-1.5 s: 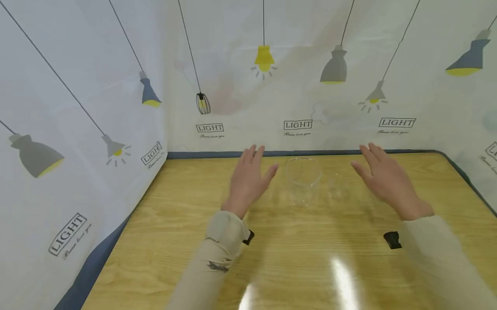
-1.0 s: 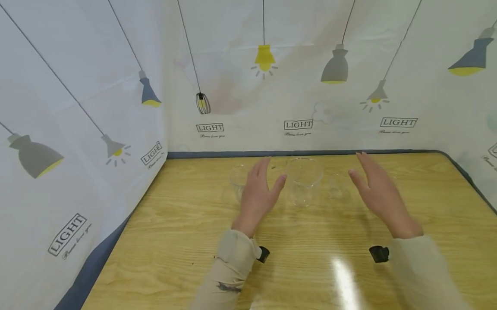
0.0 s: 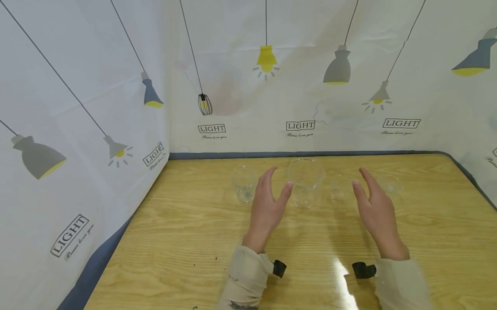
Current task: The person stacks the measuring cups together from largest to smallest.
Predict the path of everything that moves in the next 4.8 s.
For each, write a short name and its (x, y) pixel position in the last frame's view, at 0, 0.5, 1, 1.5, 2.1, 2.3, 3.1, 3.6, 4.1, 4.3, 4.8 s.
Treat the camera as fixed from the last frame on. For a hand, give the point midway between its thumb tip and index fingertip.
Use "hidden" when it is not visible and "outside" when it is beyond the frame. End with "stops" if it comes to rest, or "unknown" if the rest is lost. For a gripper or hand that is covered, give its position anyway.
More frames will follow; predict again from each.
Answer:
left hand: (282, 174) (282, 175) (280, 178) (282, 180) (287, 186) (290, 188) stops
right hand: (353, 174) (355, 175) (347, 177) (335, 180) (325, 184) (323, 185) (318, 187) (318, 188) (318, 190) stops

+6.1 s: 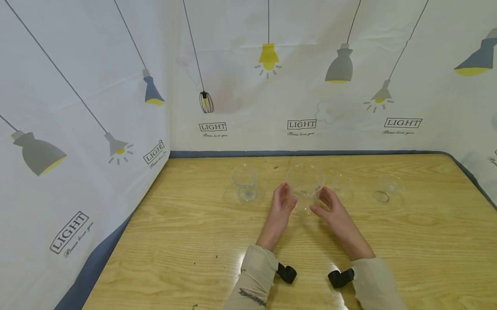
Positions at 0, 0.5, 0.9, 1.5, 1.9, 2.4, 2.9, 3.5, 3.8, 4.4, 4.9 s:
large clear measuring cup: (304, 189) (305, 190) (305, 191) (305, 192) (305, 193) (305, 195) (305, 197) stops

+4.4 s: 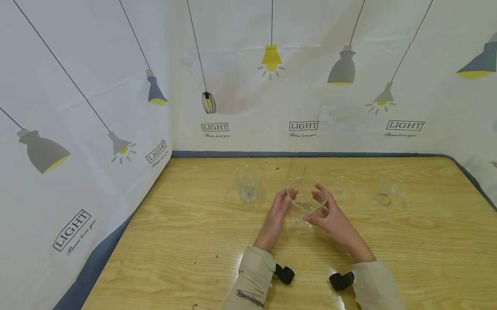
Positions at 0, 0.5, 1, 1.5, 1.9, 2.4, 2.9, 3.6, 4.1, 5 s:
left hand: (290, 192) (289, 191) (289, 192) (289, 192) (286, 193) (279, 192) (270, 191) (263, 190) (261, 191) (249, 189)

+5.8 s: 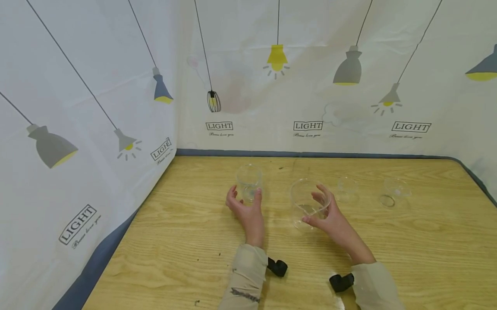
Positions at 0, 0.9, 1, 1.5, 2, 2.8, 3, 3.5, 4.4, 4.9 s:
left hand: (248, 185) (248, 181) (248, 181) (248, 180) (249, 178) stops

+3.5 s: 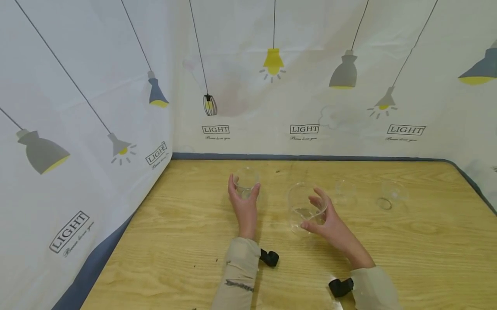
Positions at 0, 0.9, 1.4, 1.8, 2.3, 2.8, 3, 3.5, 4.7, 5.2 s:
medium clear measuring cup: (246, 183) (248, 184) (248, 184) (249, 185) (249, 185) (251, 185) (251, 185) (253, 186) (259, 188) (262, 190)
left hand: (245, 178) (248, 179) (247, 179) (247, 180) (248, 180) (248, 180) (249, 180) (252, 180) (258, 181) (262, 183)

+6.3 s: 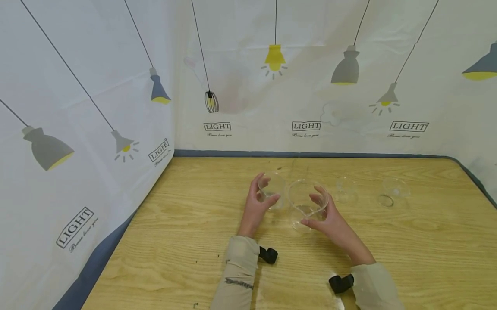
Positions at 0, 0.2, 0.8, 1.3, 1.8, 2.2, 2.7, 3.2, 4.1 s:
medium clear measuring cup: (272, 190) (274, 191) (274, 191) (273, 191) (274, 190) (274, 191) (272, 188) (268, 181) (270, 176)
left hand: (270, 182) (271, 183) (271, 183) (272, 183) (272, 182) (273, 183) (271, 179) (268, 173) (270, 169)

